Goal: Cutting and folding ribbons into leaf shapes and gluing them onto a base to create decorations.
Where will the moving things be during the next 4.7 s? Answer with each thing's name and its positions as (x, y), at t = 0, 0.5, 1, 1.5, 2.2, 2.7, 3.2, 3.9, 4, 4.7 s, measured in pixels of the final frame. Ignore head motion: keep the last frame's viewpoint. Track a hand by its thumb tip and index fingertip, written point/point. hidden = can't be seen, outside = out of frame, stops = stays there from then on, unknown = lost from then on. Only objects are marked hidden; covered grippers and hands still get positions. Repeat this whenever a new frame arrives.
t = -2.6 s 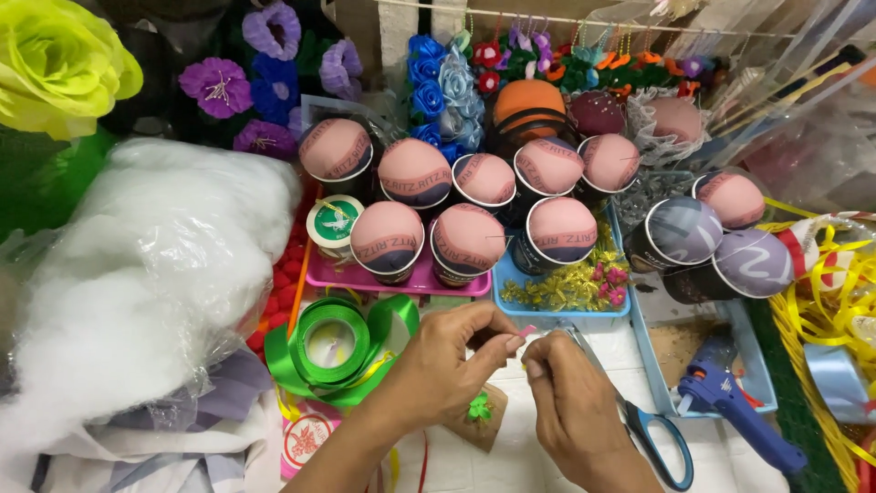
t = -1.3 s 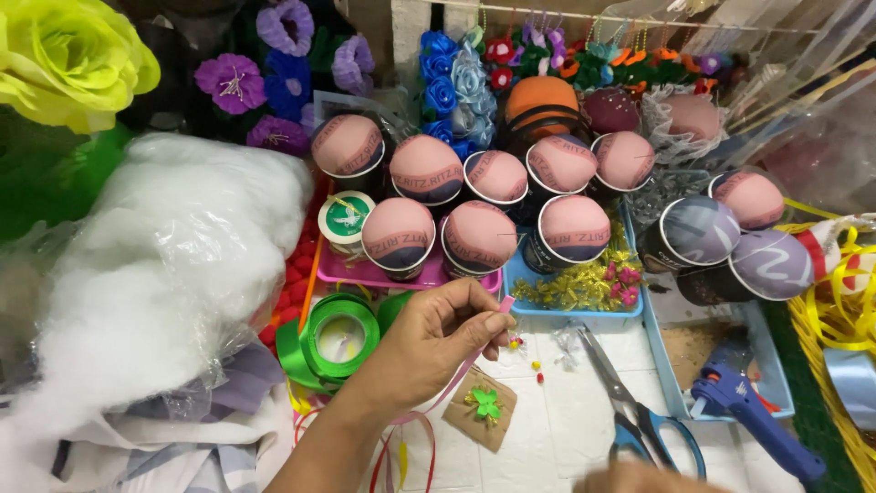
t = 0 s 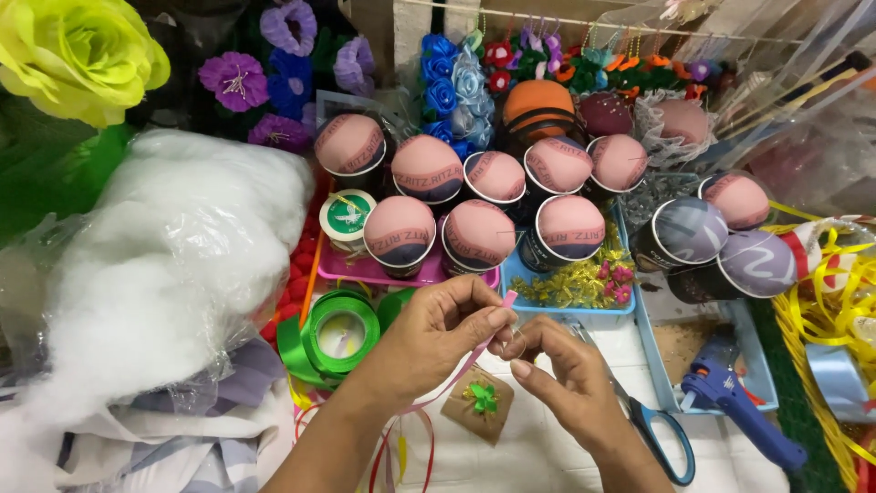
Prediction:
thin pink ribbon: (482, 345) (474, 337) (530, 321) (572, 365) (534, 323) stops
thin white thread: (508, 340) (528, 333) (547, 326) (545, 332) (541, 342) stops
left hand: (506, 314)/(505, 321) (496, 302)/(496, 307) (530, 323)/(517, 342) (561, 371)/(549, 383) (533, 332)/(522, 347) (534, 333)/(526, 345) stops
right hand: (515, 361)/(505, 360) (538, 354)/(534, 367) (573, 325)/(581, 337) (551, 330)/(546, 337) (555, 356)/(545, 387) (544, 356)/(553, 374) (549, 358)/(560, 371) (552, 347)/(554, 363) (552, 348)/(555, 362) (545, 348)/(529, 338)

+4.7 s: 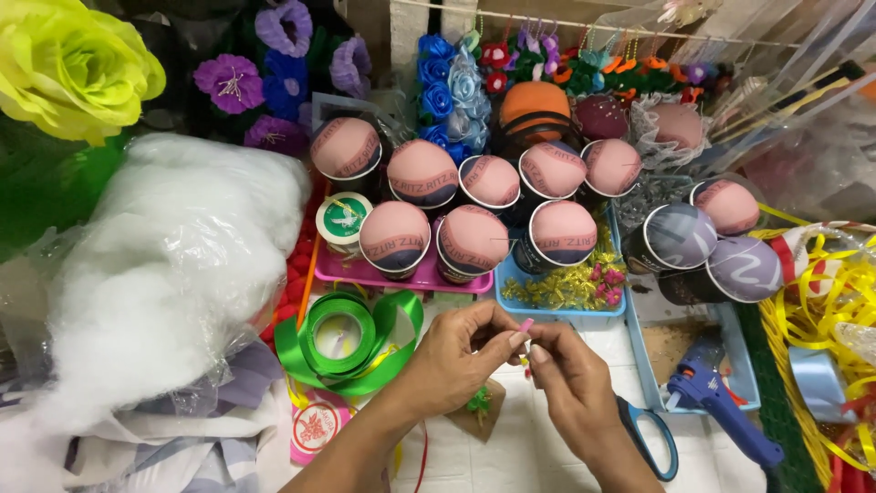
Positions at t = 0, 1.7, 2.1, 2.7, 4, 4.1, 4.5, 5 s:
thin pink ribbon: (526, 326) (505, 319) (507, 321) (503, 317) (549, 370) (549, 367) (564, 385) (551, 366)
thin white thread: (528, 344) hidden hidden (503, 360) hidden hidden hidden (528, 324)
left hand: (525, 333)/(517, 345) (505, 327)/(500, 337) (506, 329)/(503, 339) (499, 329)/(500, 335) (542, 375)/(536, 383) (538, 373)/(535, 382) (553, 392)/(547, 396) (541, 375)/(540, 381)
right hand: (533, 349)/(518, 338) (597, 446)/(542, 399) unknown

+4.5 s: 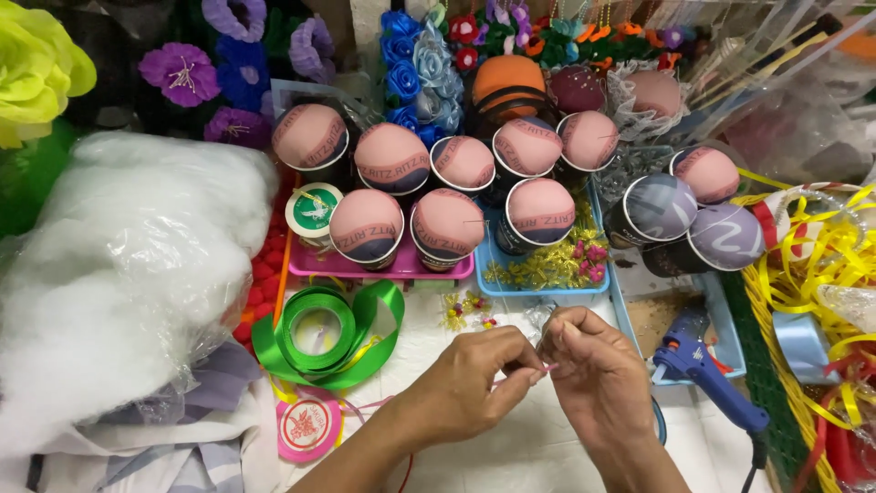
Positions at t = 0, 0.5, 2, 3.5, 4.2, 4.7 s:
thin pink ribbon: (546, 367) (533, 348) (496, 301) (496, 302) (488, 297) (472, 323)
thin white thread: hidden (508, 307) (516, 331) (511, 330) hidden hidden
left hand: (536, 374)/(530, 379) (520, 359)/(520, 364) (494, 313)/(495, 316) (493, 314)/(495, 317) (485, 306)/(481, 318) (463, 295)/(460, 307)
right hand: (562, 332)/(557, 334) (532, 347)/(533, 353) (536, 347)/(528, 358) (529, 340)/(515, 348) (544, 353)/(540, 370) (572, 344)/(553, 338)

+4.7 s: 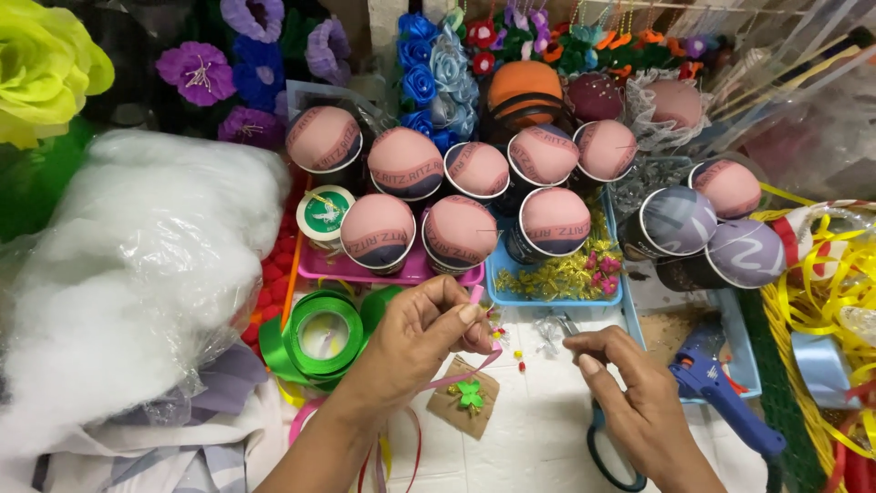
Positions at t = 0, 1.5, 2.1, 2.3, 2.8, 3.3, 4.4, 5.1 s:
thin pink ribbon: (486, 336) (487, 343) (489, 344) (512, 331) (504, 319) (483, 340) stops
left hand: (477, 306)/(473, 318) (472, 314)/(460, 324) (473, 301)/(462, 314) (507, 328)/(501, 339) (505, 320)/(502, 334) (490, 310)/(482, 321) (491, 309)/(489, 326) (494, 310)/(493, 327)
right hand: (587, 359)/(566, 351) (501, 365)/(502, 367) (546, 356)/(543, 369) (559, 329)/(557, 336) (533, 338)/(529, 355) (530, 349)/(528, 375) (532, 352)/(539, 361) (533, 343)/(534, 328)

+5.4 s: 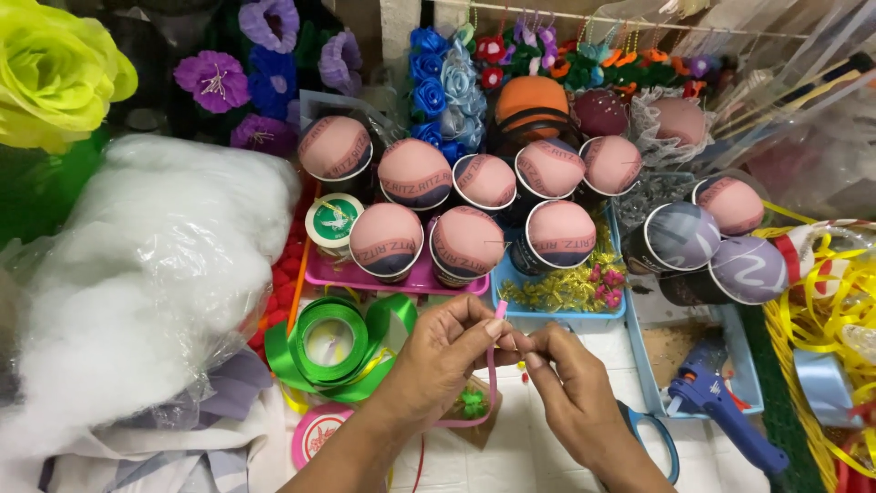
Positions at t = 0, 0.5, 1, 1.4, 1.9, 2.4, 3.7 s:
thin pink ribbon: (491, 351) (488, 353) (531, 358) (522, 348) (517, 345) (517, 369) (509, 438)
left hand: (501, 322)/(503, 334) (499, 321)/(496, 336) (527, 363)/(522, 374) (517, 357)/(515, 367) (518, 350)/(509, 364) (530, 355)/(530, 364) (503, 446)/(504, 435)
right hand: (531, 355)/(525, 363) (569, 379)/(563, 392) (546, 274)/(530, 254) (529, 255)/(504, 243) (546, 252)/(531, 249) outside (520, 436)/(519, 445)

